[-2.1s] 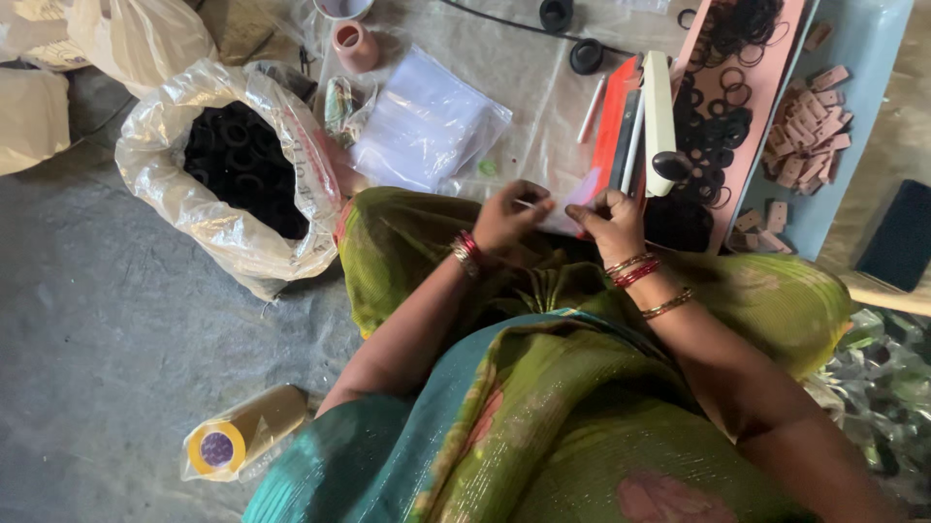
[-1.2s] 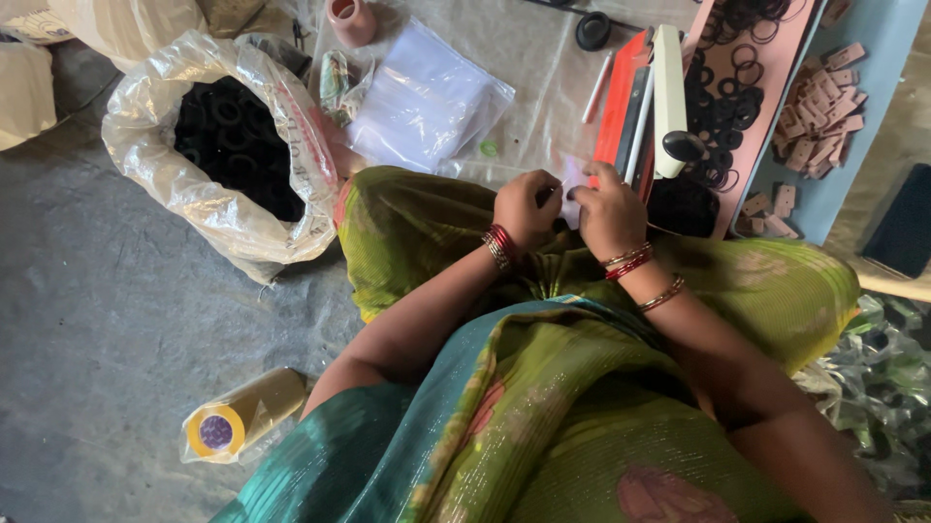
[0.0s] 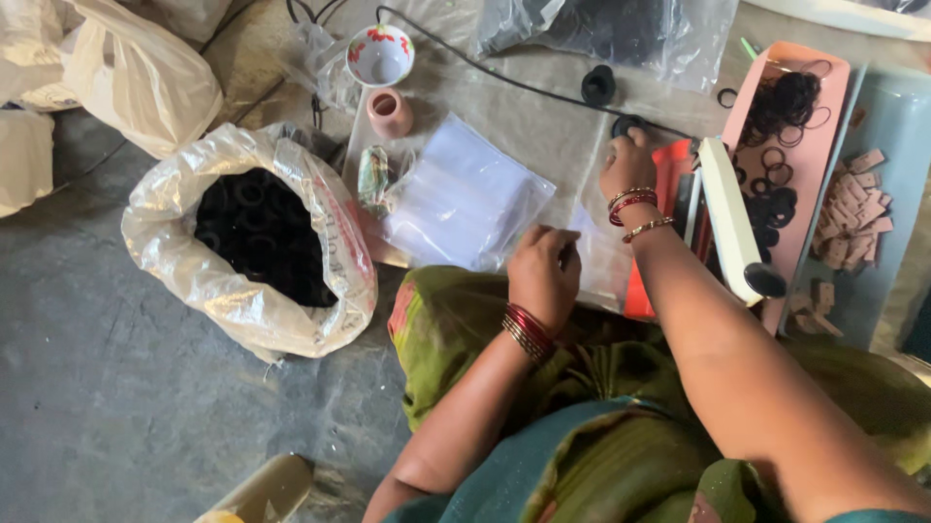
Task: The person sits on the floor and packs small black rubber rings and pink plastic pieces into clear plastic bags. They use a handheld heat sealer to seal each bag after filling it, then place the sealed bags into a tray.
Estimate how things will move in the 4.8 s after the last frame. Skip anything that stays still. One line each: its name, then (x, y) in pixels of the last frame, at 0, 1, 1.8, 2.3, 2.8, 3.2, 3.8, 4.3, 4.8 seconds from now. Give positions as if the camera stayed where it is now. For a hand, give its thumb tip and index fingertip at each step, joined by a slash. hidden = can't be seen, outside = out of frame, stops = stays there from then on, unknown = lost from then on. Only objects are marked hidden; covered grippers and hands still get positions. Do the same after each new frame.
small clear plastic bag: (585, 244) (625, 271) (650, 296) (625, 289) (633, 307) (633, 303) (627, 294) (636, 298) (651, 282)
thick black rubber washers: (627, 129) (629, 299) (660, 318) (630, 316) (635, 311) (636, 308) (637, 303) (638, 299) (663, 282)
left hand: (570, 250)/(574, 236) (613, 278)/(618, 267) (648, 313)/(651, 305) (640, 309)/(640, 299) (613, 306)/(631, 300) (634, 300)/(623, 288) (614, 291)/(631, 272) (623, 292)/(637, 275) (625, 288)/(648, 264)
right hand: (611, 156)/(612, 146) (648, 302)/(643, 292) (662, 299)/(695, 298) (643, 300)/(655, 288) (654, 302)/(672, 294) (647, 311)/(660, 306) (730, 306)/(737, 297) (745, 250)/(740, 256) (727, 236)/(730, 230)

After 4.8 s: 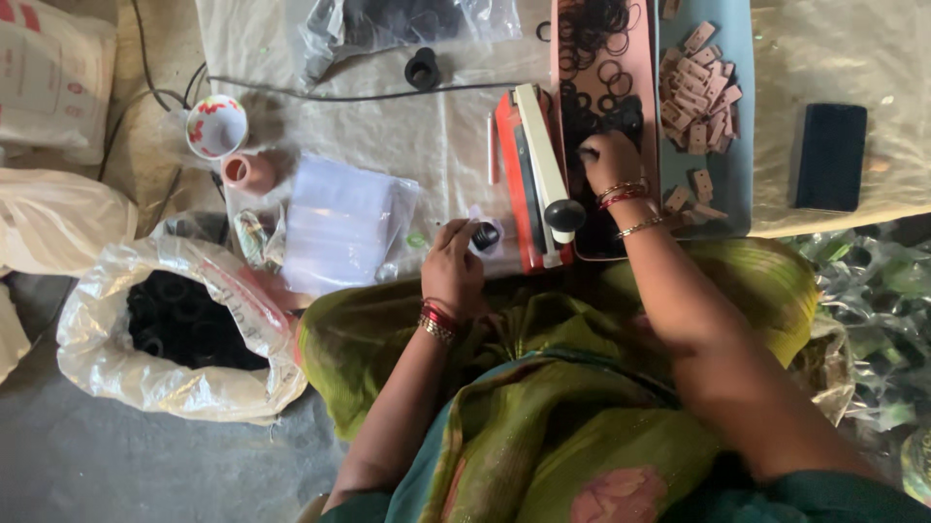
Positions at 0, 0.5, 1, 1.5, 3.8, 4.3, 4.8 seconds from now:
right hand: (586, 154)/(586, 147) (635, 102)/(625, 92) (631, 77)/(634, 80) (624, 56)/(629, 54) (539, 259)/(537, 257) (545, 254)/(544, 253) (544, 268)/(544, 268)

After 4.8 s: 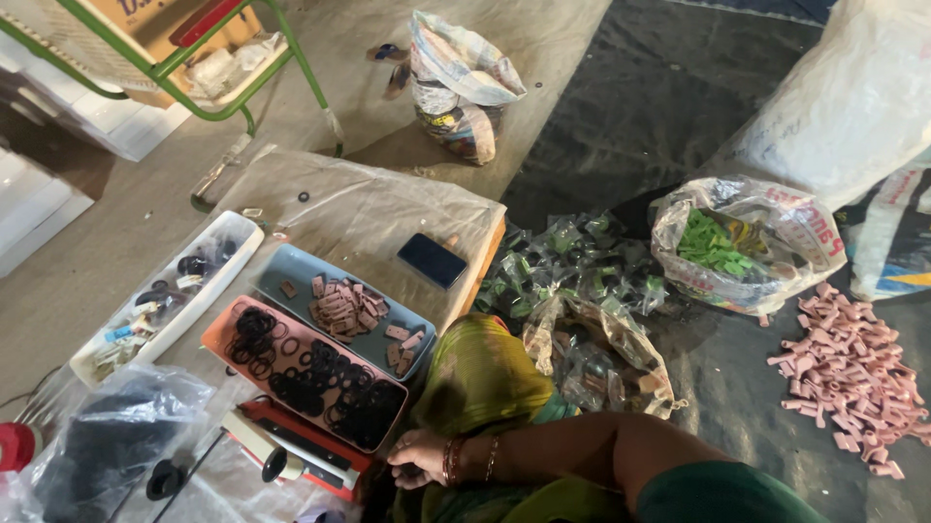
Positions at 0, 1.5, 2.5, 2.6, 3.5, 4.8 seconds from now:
small clear plastic bag: hidden outside (266, 521) (264, 516) (268, 517) (300, 500)
bunch of pink plastic pieces: hidden (349, 405) (422, 342) (418, 343) (408, 342) (368, 362)
right hand: (392, 459)/(394, 459) (317, 494)/(314, 501) (426, 339)/(431, 330) (428, 347)/(430, 337) (420, 352)/(412, 350) (373, 373)/(368, 349)

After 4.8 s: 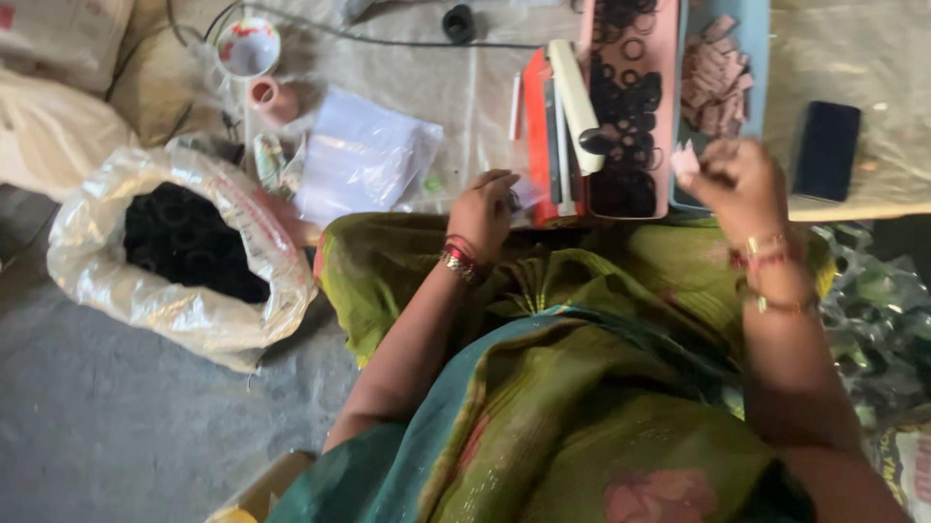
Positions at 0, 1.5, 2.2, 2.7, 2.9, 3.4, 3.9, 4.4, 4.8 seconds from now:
small clear plastic bag: (522, 192) (518, 210) (534, 213) (533, 214) (534, 210) (532, 218) (545, 223) (535, 215) (539, 214)
thick black rubber washers: hidden (499, 230) (492, 212) (496, 214) (496, 213) (493, 221) (508, 222) stops
bunch of pink plastic pieces: (685, 163) (523, 206) (528, 212) (531, 215) (533, 214) (527, 220) (539, 220) stops
left hand: (500, 198)/(516, 175) (466, 184)/(485, 174) (513, 226)/(528, 195) (517, 222)/(527, 192) (517, 221)/(528, 187) (515, 229)/(526, 193) (527, 231)/(535, 190) (522, 222)/(531, 194) (527, 220)/(533, 191)
right hand: (684, 179)/(707, 154) (538, 226)/(551, 203) (556, 240)/(546, 219) (574, 243)/(554, 218) (558, 250)/(551, 227) (548, 260)/(545, 227) (545, 273)/(548, 228) (562, 252)/(567, 217) (575, 243)/(572, 193)

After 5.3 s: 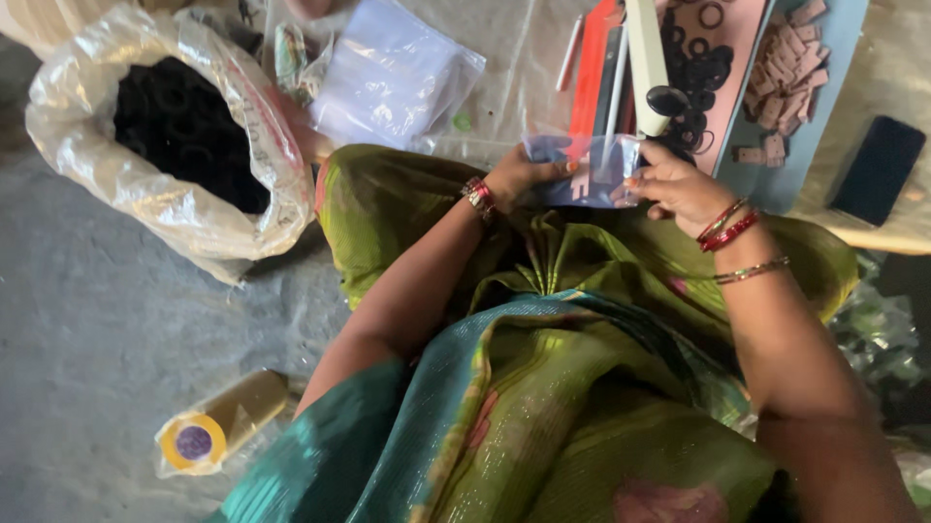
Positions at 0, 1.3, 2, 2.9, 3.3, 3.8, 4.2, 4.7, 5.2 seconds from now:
small clear plastic bag: (585, 170) (575, 136) (571, 136) (570, 141) (570, 141) (596, 186) (636, 223) (662, 224) outside
thick black rubber washers: (550, 160) (564, 136) (561, 139) (561, 142) (563, 140) (577, 185) (610, 219) (622, 218) hidden
bunch of pink plastic pieces: (582, 176) (592, 145) (590, 144) (591, 150) (592, 149) (613, 195) (648, 233) (668, 232) outside
red and cream heat sealer: (620, 76) (599, 98) (594, 98) (599, 100) (601, 107) (625, 89) (641, 107) stops
left hand: (569, 168)/(571, 145) (567, 142)/(543, 125) (560, 135)/(543, 128) (561, 139)/(546, 135) (564, 143)/(546, 134) (572, 185)/(576, 170) (602, 226)/(616, 199) (605, 232)/(620, 204) (565, 204)/(575, 190)
right hand: (633, 186)/(623, 145) (623, 98)/(645, 68) (607, 134)/(631, 103) (612, 139)/(632, 108) (626, 134)/(650, 100) (710, 85)/(702, 83) (706, 227)/(673, 218) (729, 238)/(734, 231) outside

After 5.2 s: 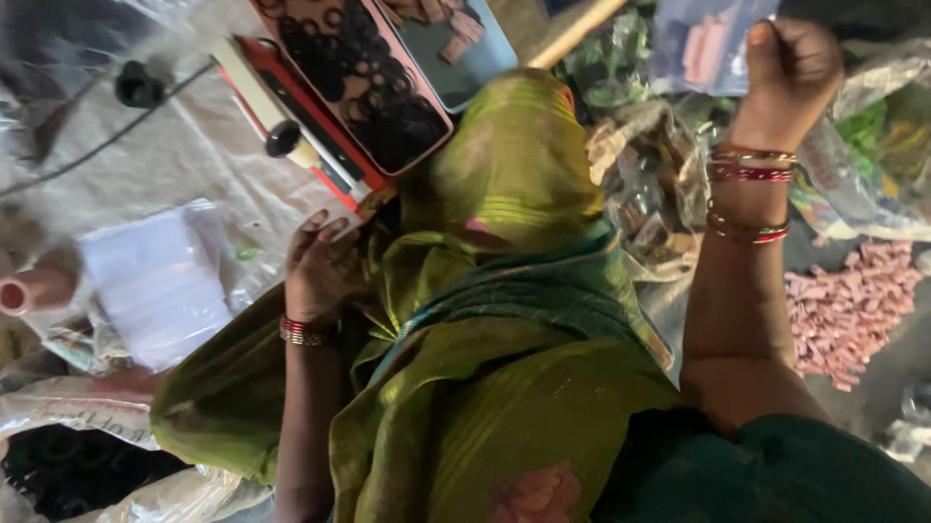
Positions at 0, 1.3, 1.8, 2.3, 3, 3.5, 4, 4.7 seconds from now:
small clear plastic bag: hidden hidden hidden (225, 247) (257, 212) (264, 218) (249, 227) (280, 223)
left hand: (322, 237)/(323, 216) (98, 354)/(107, 326) (99, 336)/(105, 315) (119, 306)/(122, 290) (237, 226)/(218, 205) (219, 233)/(202, 223) (253, 214)/(227, 221) (256, 218)/(244, 212)
right hand: (752, 30)/(756, 31) (271, 262)/(249, 253) (234, 263)/(247, 256) (236, 242)/(232, 235) (259, 182)/(245, 149) (291, 176)/(280, 143) (259, 248)/(243, 212) (288, 206)/(277, 192)

